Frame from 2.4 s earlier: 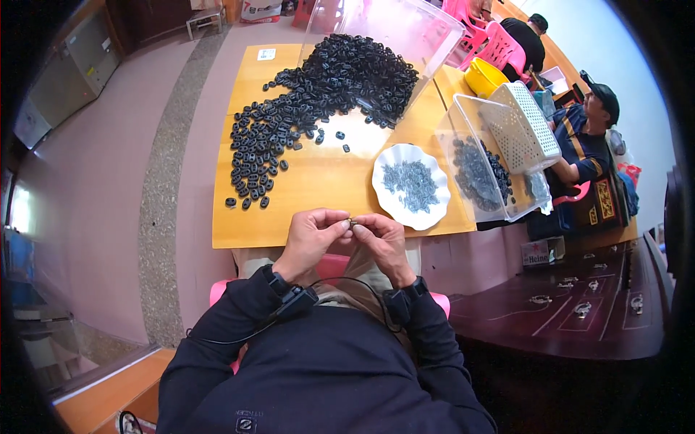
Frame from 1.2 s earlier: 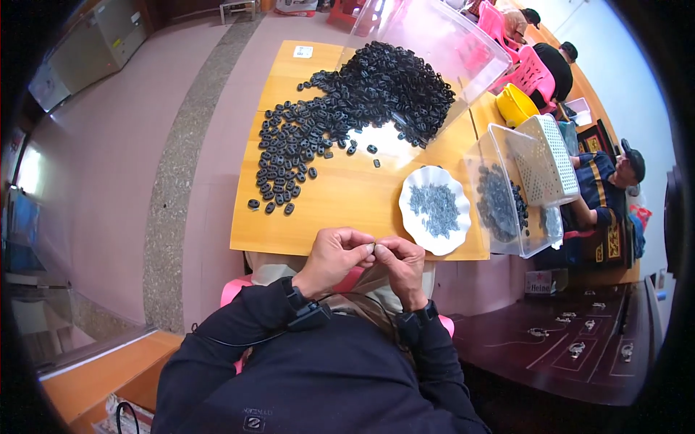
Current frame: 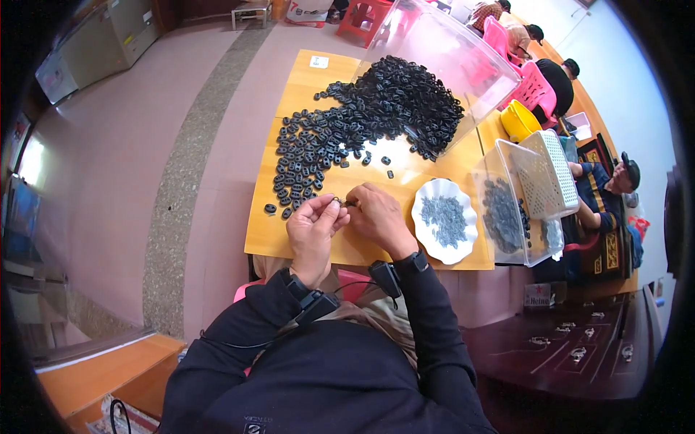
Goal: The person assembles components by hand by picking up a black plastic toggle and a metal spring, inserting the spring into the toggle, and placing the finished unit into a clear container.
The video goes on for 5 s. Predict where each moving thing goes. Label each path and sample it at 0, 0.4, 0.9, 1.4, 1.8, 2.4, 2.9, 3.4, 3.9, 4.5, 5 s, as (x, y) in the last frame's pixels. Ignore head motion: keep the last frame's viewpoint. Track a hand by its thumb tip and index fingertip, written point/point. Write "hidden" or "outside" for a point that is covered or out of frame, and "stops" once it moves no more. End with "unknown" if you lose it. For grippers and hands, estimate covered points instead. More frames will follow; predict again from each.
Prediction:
black oval toggle housing: (351, 203) (363, 218) (364, 227) (366, 231) (369, 232) (376, 230) stops
small black toggle plunger: (337, 202) (343, 205) (354, 215) (354, 219) (357, 223) (362, 229) (363, 231) (365, 233) (369, 235) hidden hidden
left hand: (334, 203)/(334, 197) (339, 207)/(339, 201) (349, 218)/(350, 211) (350, 222)/(349, 215) (352, 225)/(352, 219) (356, 231)/(358, 225) (358, 233)/(360, 228) (360, 234)/(362, 229) (364, 236)/(366, 232) stops
right hand: (353, 206)/(355, 201) (364, 222)/(363, 213) (368, 232)/(364, 221) (368, 237)/(365, 224) (369, 241)/(365, 225) (375, 242)/(373, 224) (374, 244)/(374, 226) (374, 246)/(374, 227) (374, 247)/(372, 228) (378, 252)/(374, 232) (374, 245)/(369, 229)

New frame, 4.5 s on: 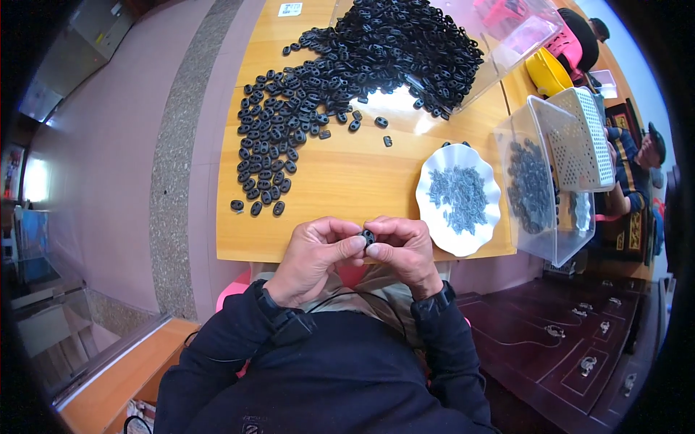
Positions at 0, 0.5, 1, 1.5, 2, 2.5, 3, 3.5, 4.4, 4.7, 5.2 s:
left hand: (358, 238)/(361, 231) (358, 231)/(361, 227) (361, 227)/(366, 223) (361, 226)/(364, 222) (360, 221)/(364, 217) (350, 211)/(354, 204) (350, 211)/(355, 212) (356, 217)/(361, 221) (358, 220)/(361, 220) stops
right hand: (371, 249)/(366, 225) (367, 240)/(361, 219) (556, 208)/(571, 194) (408, 152)/(405, 146) (393, 147)/(395, 145) (370, 164)/(375, 160) (420, 205)/(419, 192) (452, 203)/(452, 197) (451, 202)/(455, 201) (461, 198)/(459, 194) (452, 206)/(452, 199)

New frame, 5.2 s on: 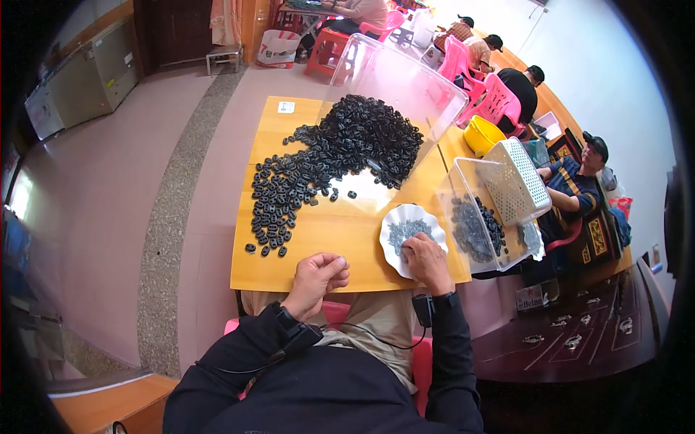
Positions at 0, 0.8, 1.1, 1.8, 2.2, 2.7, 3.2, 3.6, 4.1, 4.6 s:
left hand: (341, 259)/(344, 261) (344, 262)/(345, 261) (350, 269)/(353, 267) (352, 270)/(359, 278) (352, 270)/(358, 274) (354, 272)/(360, 279) (359, 277)/(363, 283) (358, 277)/(361, 280) stops
right hand: (409, 250)/(408, 245) (416, 243)/(417, 242) (413, 240)/(415, 239) (363, 272)/(365, 272) (362, 272)/(365, 272) (365, 274)/(368, 275) (367, 274)/(373, 275) (366, 272)/(369, 275) stops

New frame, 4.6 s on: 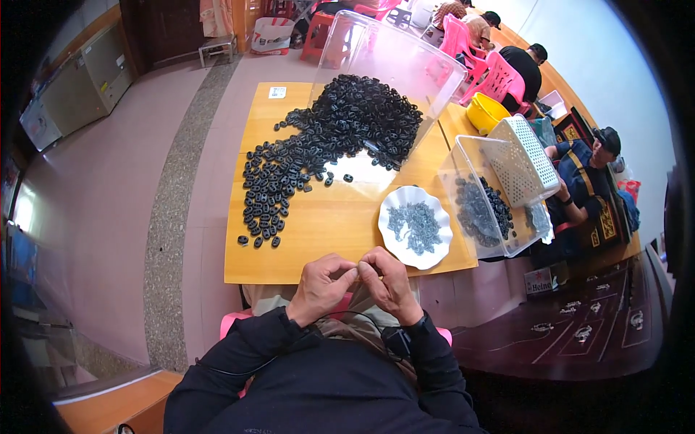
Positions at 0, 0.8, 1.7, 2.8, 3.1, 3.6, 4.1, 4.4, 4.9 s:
left hand: (354, 271)/(355, 269) (353, 273)/(351, 268) (351, 267)/(349, 266) (347, 262)/(350, 255) stops
right hand: (363, 265)/(365, 267) (361, 262)/(364, 268) (402, 230)/(405, 223) (362, 254)/(358, 259) (359, 255)/(354, 258) (357, 255)/(353, 260) (358, 256)/(355, 259) (355, 257)/(352, 260) (353, 260)/(351, 262)

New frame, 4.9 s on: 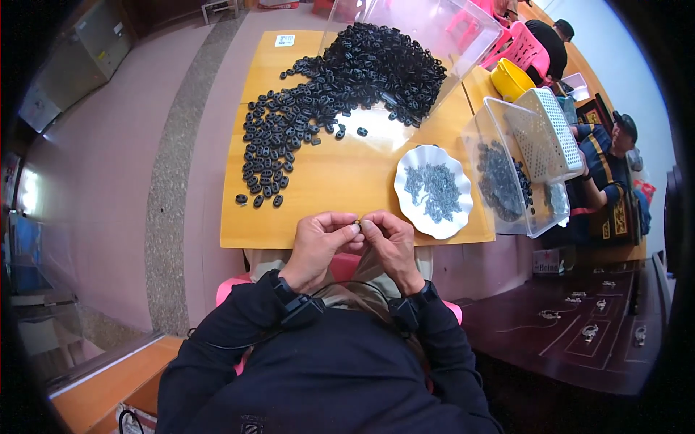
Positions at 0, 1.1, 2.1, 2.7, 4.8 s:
small black toggle plunger: (357, 222) (344, 203) (336, 202) (338, 206) hidden
black oval toggle housing: (362, 131) (360, 131) (361, 199) (357, 202) (355, 208)
left hand: (354, 226)/(357, 219) (340, 207)/(342, 199) (333, 206)/(334, 196) (334, 209)/(334, 200) unknown
right hand: (365, 224)/(361, 225) (364, 135)/(370, 133) (361, 206)/(358, 192) (359, 209)/(355, 197) (359, 219)/(353, 200)

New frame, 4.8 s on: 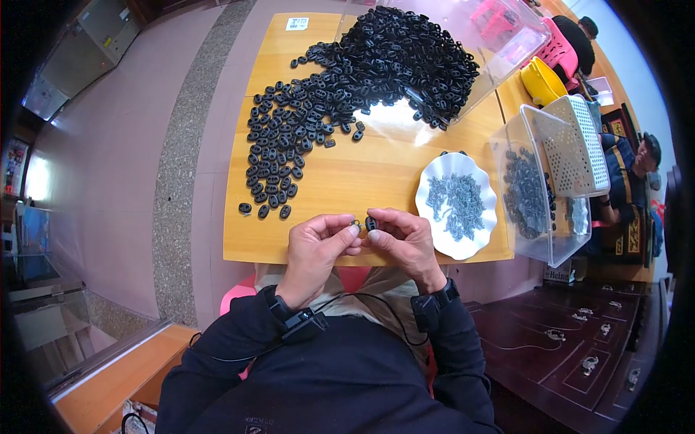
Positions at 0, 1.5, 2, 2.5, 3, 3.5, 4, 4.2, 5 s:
black oval toggle housing: (370, 224) (370, 238) (369, 242) (378, 244) hidden hidden hidden hidden hidden
black oval toggle housing: (357, 136) (357, 136) (357, 136) (357, 136) (357, 136) (357, 136) (363, 141) (358, 154) hidden
right hand: (373, 235)/(368, 213) (373, 250)/(366, 228) (367, 252)/(362, 230) (379, 260)/(382, 242) (535, 245)/(541, 235) (419, 195)/(421, 184) (369, 144)/(369, 141) (367, 153)/(371, 153) (370, 236)/(372, 218)

